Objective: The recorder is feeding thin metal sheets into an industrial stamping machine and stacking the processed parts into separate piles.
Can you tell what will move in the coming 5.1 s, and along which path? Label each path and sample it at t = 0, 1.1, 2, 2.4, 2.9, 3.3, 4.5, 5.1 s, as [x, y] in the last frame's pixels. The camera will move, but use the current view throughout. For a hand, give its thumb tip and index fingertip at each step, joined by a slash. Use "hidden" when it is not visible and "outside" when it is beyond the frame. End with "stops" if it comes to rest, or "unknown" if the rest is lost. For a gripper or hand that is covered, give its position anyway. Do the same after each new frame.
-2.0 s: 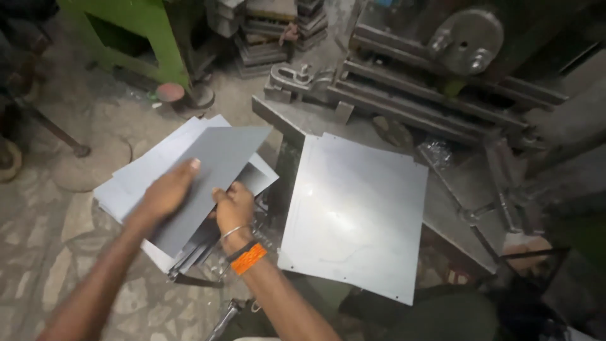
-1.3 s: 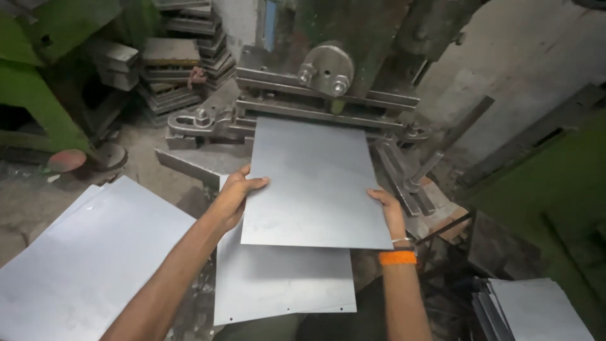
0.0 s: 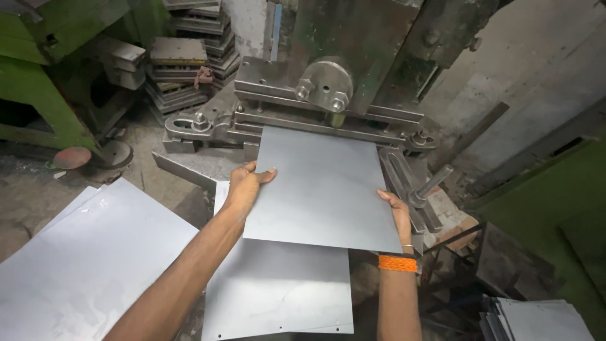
thin grey metal sheet: [322, 188] [288, 280] [324, 185] [328, 178] [325, 181] [320, 182] [293, 302] [293, 302]
thin grey metal sheet: [99, 260] [99, 260] [99, 260] [99, 260] [99, 260] [99, 260] [108, 291] [275, 231]
left hand: [272, 176]/[268, 166] [246, 236]/[270, 234] [283, 157]/[272, 153] [290, 156]/[277, 151] [289, 156]/[277, 152] [286, 150]/[280, 147] [103, 326]/[75, 326] [220, 222]/[222, 210]
right hand: [384, 197]/[381, 189] [285, 222]/[285, 172] [380, 180]/[377, 175] [384, 178]/[381, 175] [383, 180]/[379, 179] [386, 179]/[382, 176] [154, 326]/[160, 313] [352, 235]/[350, 224]

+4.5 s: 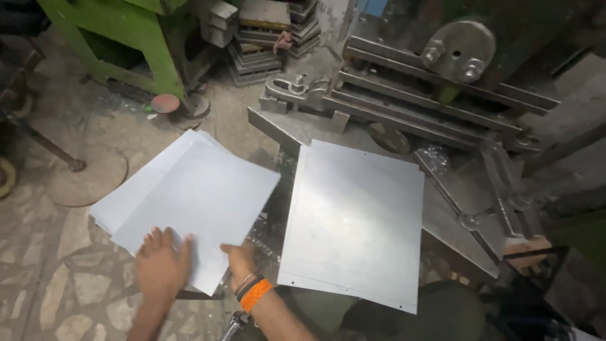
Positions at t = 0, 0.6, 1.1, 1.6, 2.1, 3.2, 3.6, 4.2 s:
thin grey metal sheet: [197, 210] [357, 189] [402, 158] [405, 155] [409, 156] [384, 176] [356, 229] [396, 157]
left hand: [188, 239]/[166, 233] [301, 172]/[301, 162] [352, 134]/[343, 126] [363, 131]/[352, 121] [364, 132]/[357, 125] [296, 137]/[329, 150] [304, 195]/[298, 178] [342, 137]/[343, 124]
right hand: [225, 251]/[229, 242] [422, 214]/[420, 204] [456, 186]/[456, 173] [455, 194]/[457, 184] [458, 191]/[456, 183] [431, 203]/[441, 189] [361, 186]/[378, 131] [451, 187]/[452, 174]

